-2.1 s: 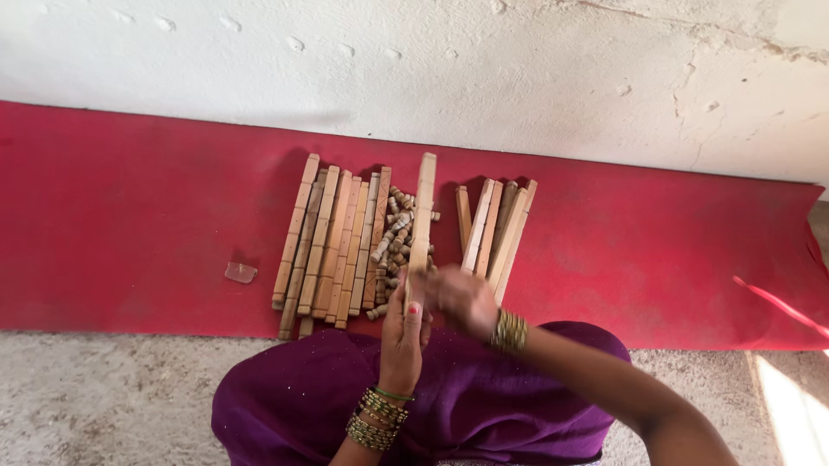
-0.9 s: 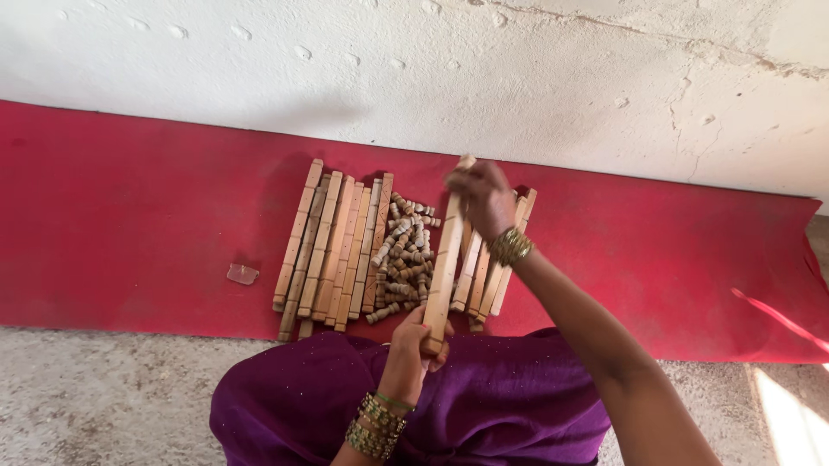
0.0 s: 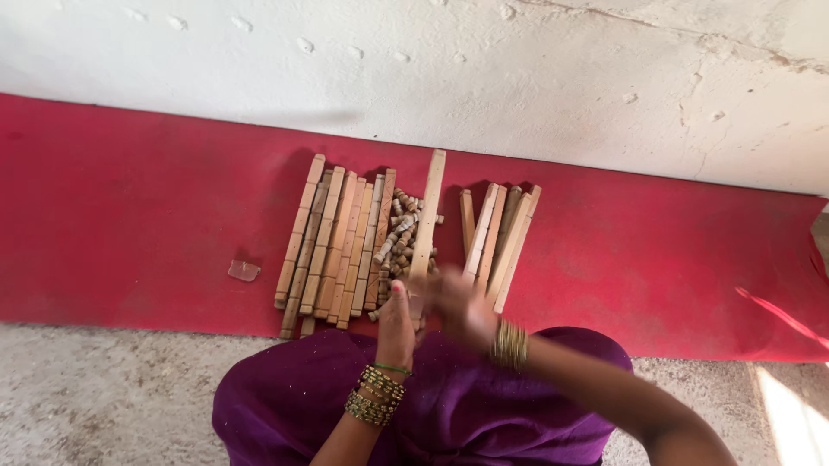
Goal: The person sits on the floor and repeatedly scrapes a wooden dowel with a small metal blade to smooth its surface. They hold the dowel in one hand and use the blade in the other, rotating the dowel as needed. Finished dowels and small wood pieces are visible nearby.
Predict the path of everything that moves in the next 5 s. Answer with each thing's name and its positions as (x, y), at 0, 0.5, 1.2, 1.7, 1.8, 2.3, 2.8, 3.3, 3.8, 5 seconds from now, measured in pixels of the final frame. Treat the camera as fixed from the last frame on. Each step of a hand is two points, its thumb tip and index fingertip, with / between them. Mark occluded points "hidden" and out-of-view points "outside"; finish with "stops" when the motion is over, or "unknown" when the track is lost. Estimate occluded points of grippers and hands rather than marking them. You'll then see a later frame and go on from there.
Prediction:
square wooden dowel: (425, 233) (443, 250) (447, 238) (442, 247) (443, 249) (447, 248) (431, 226) (430, 199) (449, 213) (437, 221)
small flat scraper blade: (416, 286) (456, 178) (462, 181) (456, 195) (460, 171) (455, 224) (420, 283) (430, 197) (472, 139) (430, 241)
left hand: (394, 282)/(426, 303) (411, 298)/(429, 326) (421, 299)/(440, 317) (412, 292)/(436, 309) (408, 297)/(437, 307) (416, 299)/(450, 296) (405, 267)/(428, 278) (401, 244)/(433, 248) (409, 263)/(444, 261) (410, 268)/(441, 276)
right hand: (433, 293)/(416, 278) (460, 184)/(453, 177) (468, 176)/(458, 174) (465, 203)/(460, 203) (467, 181)/(461, 172) (462, 227)/(457, 222) (425, 296)/(420, 282) (433, 199)/(425, 195) (486, 146)/(474, 143) (436, 236)/(432, 231)

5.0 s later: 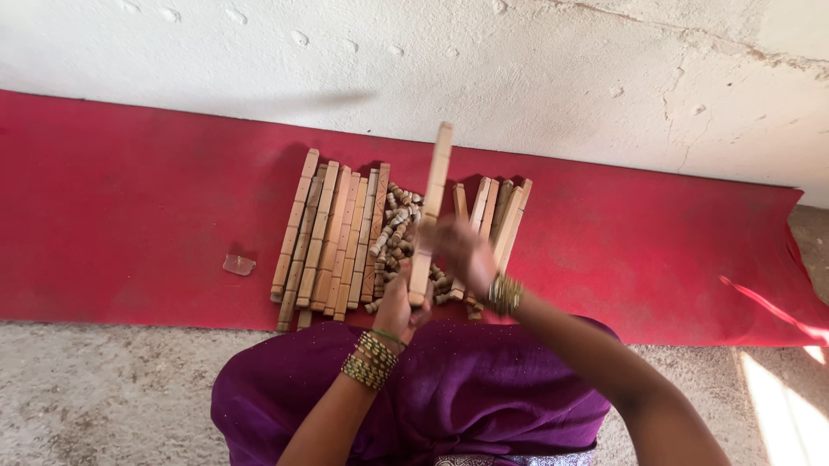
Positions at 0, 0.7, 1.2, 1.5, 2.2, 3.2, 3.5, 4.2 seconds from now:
square wooden dowel: (431, 214) (431, 220) (424, 220) (433, 224) (429, 225) (430, 227) (423, 228) (423, 225)
small flat scraper blade: (425, 234) (420, 253) (422, 232) (431, 238) (431, 202) (441, 167) (412, 282) (412, 270)
left hand: (405, 261)/(436, 268) (401, 267)/(435, 279) (397, 271)/(430, 279) (405, 273)/(438, 274) (404, 274)/(441, 273) (403, 281)/(440, 279) (398, 274)/(425, 278) (395, 275)/(433, 275)
right hand: (430, 229)/(426, 224) (421, 258)/(424, 237) (419, 234)/(416, 229) (437, 236)/(434, 228) (434, 202)/(438, 209) (449, 167)/(441, 172) (411, 280)/(408, 272) (413, 267)/(409, 264)

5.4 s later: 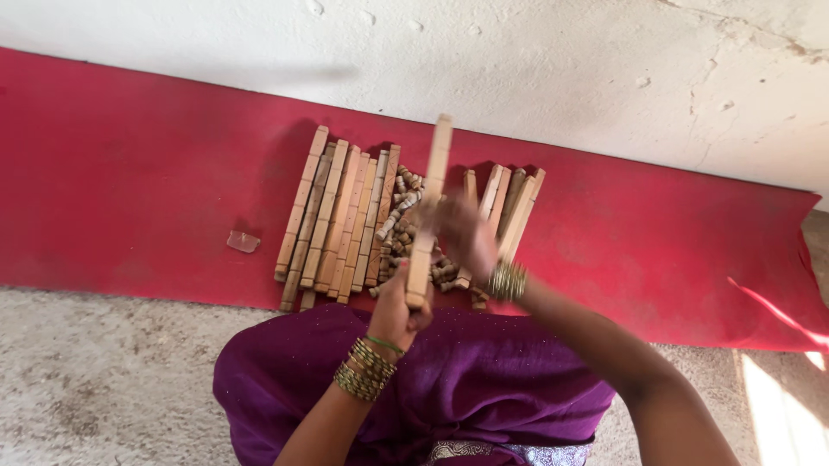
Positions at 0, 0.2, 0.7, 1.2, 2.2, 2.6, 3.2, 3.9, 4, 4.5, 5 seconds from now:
square wooden dowel: (430, 211) (427, 211) (430, 211) (450, 225) (428, 206) (433, 212) (442, 208) (436, 210) (427, 217) (434, 220) (443, 202)
small flat scraper blade: (429, 214) (413, 266) (428, 206) (472, 136) (412, 255) (427, 217) (446, 183) (442, 183) (411, 240) (449, 153) (458, 146)
left hand: (404, 263)/(439, 270) (398, 262)/(426, 270) (432, 278)/(428, 273) (444, 296)/(434, 279) (417, 279)/(402, 246) (428, 275)/(383, 225) (419, 275)/(414, 244) (416, 272)/(395, 232) (417, 271)/(381, 231) (428, 283)/(386, 244) (429, 270)/(420, 241)
right hand: (422, 211)/(417, 207) (427, 263)/(415, 262) (424, 210)/(414, 212) (473, 139)/(465, 136) (425, 255)/(416, 243) (437, 227)/(437, 228) (451, 195)/(441, 190) (442, 189)/(435, 179) (432, 242)/(421, 238) (447, 157)/(440, 157) (456, 149)/(448, 144)

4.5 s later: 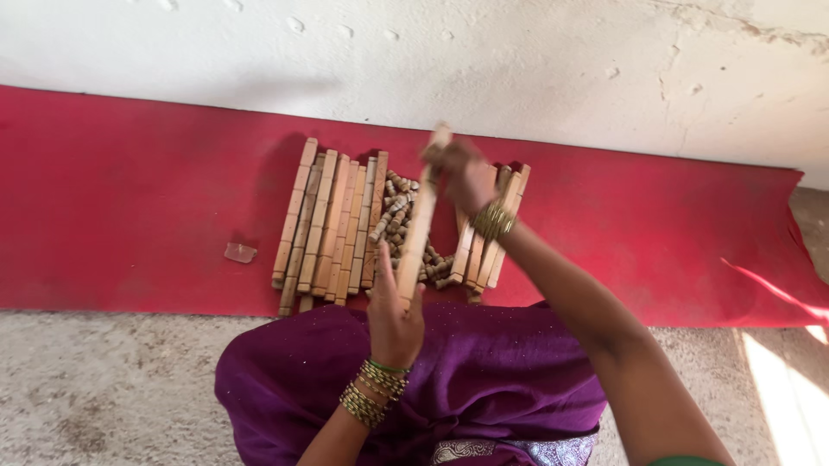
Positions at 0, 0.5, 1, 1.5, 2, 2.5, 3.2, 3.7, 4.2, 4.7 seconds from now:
square wooden dowel: (422, 217) (431, 201) (424, 187) (389, 196) (422, 187) (427, 149) (418, 167) (416, 177) (411, 188) (404, 190)
small flat scraper blade: (434, 154) (442, 147) (425, 179) (397, 256) (430, 145) (434, 102) (429, 100) (422, 141) (400, 248) (399, 240)
left hand: (421, 279)/(378, 244) (421, 266)/(412, 241) (400, 252)/(414, 228) (390, 262)/(399, 240) (404, 264)/(409, 235) (398, 218)/(403, 191) (393, 234)/(406, 209) (391, 257)/(403, 226) stops
right hand: (433, 158)/(426, 159) (440, 150)/(432, 146) (440, 180)/(420, 174) (408, 254)/(397, 253) (449, 149)/(438, 147) (444, 112)/(433, 110) (438, 102)/(425, 100) (440, 145)/(421, 149) (420, 252)/(407, 250) (422, 240)/(407, 236)

